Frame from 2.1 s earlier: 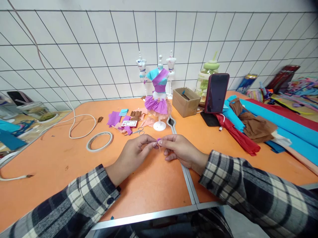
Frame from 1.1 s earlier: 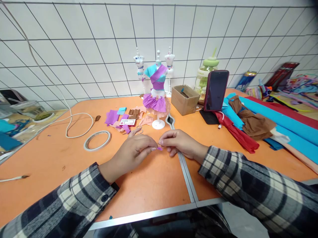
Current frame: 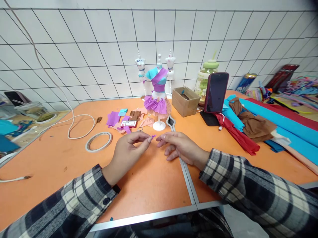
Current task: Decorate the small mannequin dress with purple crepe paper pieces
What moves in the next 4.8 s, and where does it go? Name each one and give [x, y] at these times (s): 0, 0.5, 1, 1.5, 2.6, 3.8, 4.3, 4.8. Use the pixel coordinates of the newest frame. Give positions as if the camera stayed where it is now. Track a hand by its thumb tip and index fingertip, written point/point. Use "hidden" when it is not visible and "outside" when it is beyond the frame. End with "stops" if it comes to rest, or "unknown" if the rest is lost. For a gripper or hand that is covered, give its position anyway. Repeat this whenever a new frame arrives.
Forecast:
small pleated purple crepe paper piece: [153, 137] [160, 148] [151, 153] [153, 151] [149, 159] [156, 145] [158, 148] [154, 140]
left hand: [152, 139]/[151, 141] [154, 146]/[157, 150] [152, 153]/[155, 156] [157, 148]/[156, 152] [156, 154]/[156, 158] [155, 142]/[156, 145] [157, 143]/[158, 146] [161, 146]/[158, 143]
right hand: [160, 138]/[157, 141] [158, 147]/[160, 147] [159, 152]/[158, 154] [158, 148]/[155, 146] [157, 158]/[155, 156] [162, 145]/[163, 144] [156, 143]/[159, 142] [158, 137]/[156, 134]

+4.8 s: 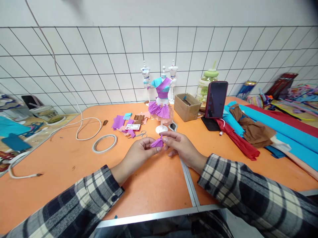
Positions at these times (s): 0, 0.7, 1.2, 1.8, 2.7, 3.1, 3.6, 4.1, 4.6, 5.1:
small pleated purple crepe paper piece: [158, 143] [172, 112] [167, 110] [168, 112] [166, 111] [163, 114] stops
left hand: [164, 148]/[161, 146] [155, 133]/[149, 126] [163, 128]/[161, 130] [159, 112]/[154, 94] unknown
right hand: [161, 140]/[159, 137] [175, 110]/[173, 111] [169, 107]/[166, 108] [170, 109]/[169, 111] [170, 106]/[166, 107] [168, 110]/[164, 111] stops

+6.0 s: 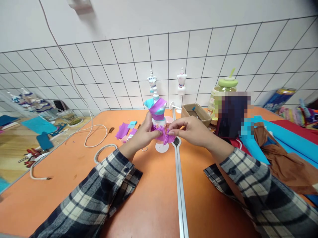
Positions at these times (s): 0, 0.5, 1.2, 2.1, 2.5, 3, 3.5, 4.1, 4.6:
right hand: [168, 131]/[168, 134] [166, 128]/[166, 130] [168, 129]/[165, 128] [167, 129]/[168, 131] [168, 127]/[178, 129] [167, 133]/[172, 134] [167, 133]/[166, 135] [169, 132]/[164, 133] [166, 135]/[170, 134]

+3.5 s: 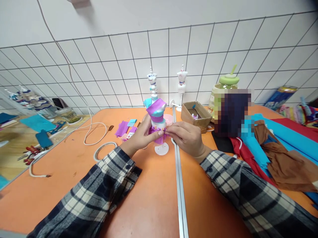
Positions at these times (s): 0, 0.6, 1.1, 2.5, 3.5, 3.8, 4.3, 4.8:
small pleated purple crepe paper piece: [162, 136] [165, 133] [168, 133] [167, 131] [166, 133] stops

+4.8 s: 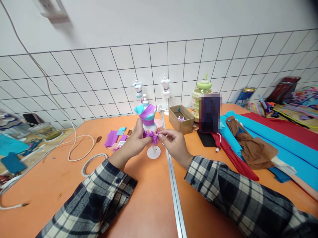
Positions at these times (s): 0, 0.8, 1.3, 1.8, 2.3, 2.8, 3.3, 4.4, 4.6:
small pleated purple crepe paper piece: [155, 138] [155, 137] [156, 138] [155, 137] [155, 135] [151, 137] [147, 140] [149, 139] [150, 138]
left hand: [153, 137]/[150, 125] [156, 138]/[152, 122] [156, 136]/[152, 123] [153, 134]/[150, 119] [152, 134]/[149, 116] [151, 130]/[146, 115] [147, 140]/[146, 113] [148, 140]/[150, 118] [145, 137]/[149, 115]
right hand: [159, 135]/[157, 136] [161, 134]/[160, 134] [162, 133]/[164, 135] [161, 137]/[162, 139] [161, 132]/[160, 133] [169, 130]/[168, 128] [163, 141]/[163, 134] [151, 148]/[155, 141] [153, 144]/[156, 140]

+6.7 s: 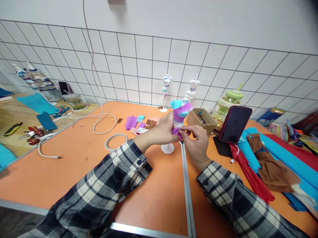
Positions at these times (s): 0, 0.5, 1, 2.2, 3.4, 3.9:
small pleated purple crepe paper piece: [177, 133] [177, 132] [177, 133] [179, 134] [172, 128] [178, 125]
small mannequin in purple and blue paper dress: [178, 124] [177, 123] [177, 124] [174, 122] [165, 121] [172, 117]
small peach crepe paper piece: hidden hidden hidden hidden [185, 159] [177, 160]
left hand: [181, 137]/[181, 120] [179, 135]/[180, 119] [176, 135]/[177, 122] [176, 133]/[177, 110] [165, 141]/[163, 143] [170, 138]/[168, 139]
right hand: [180, 130]/[180, 130] [181, 131]/[182, 129] [182, 130]/[184, 130] [187, 141]/[190, 144] [190, 161]/[190, 162] [184, 161]/[180, 161]

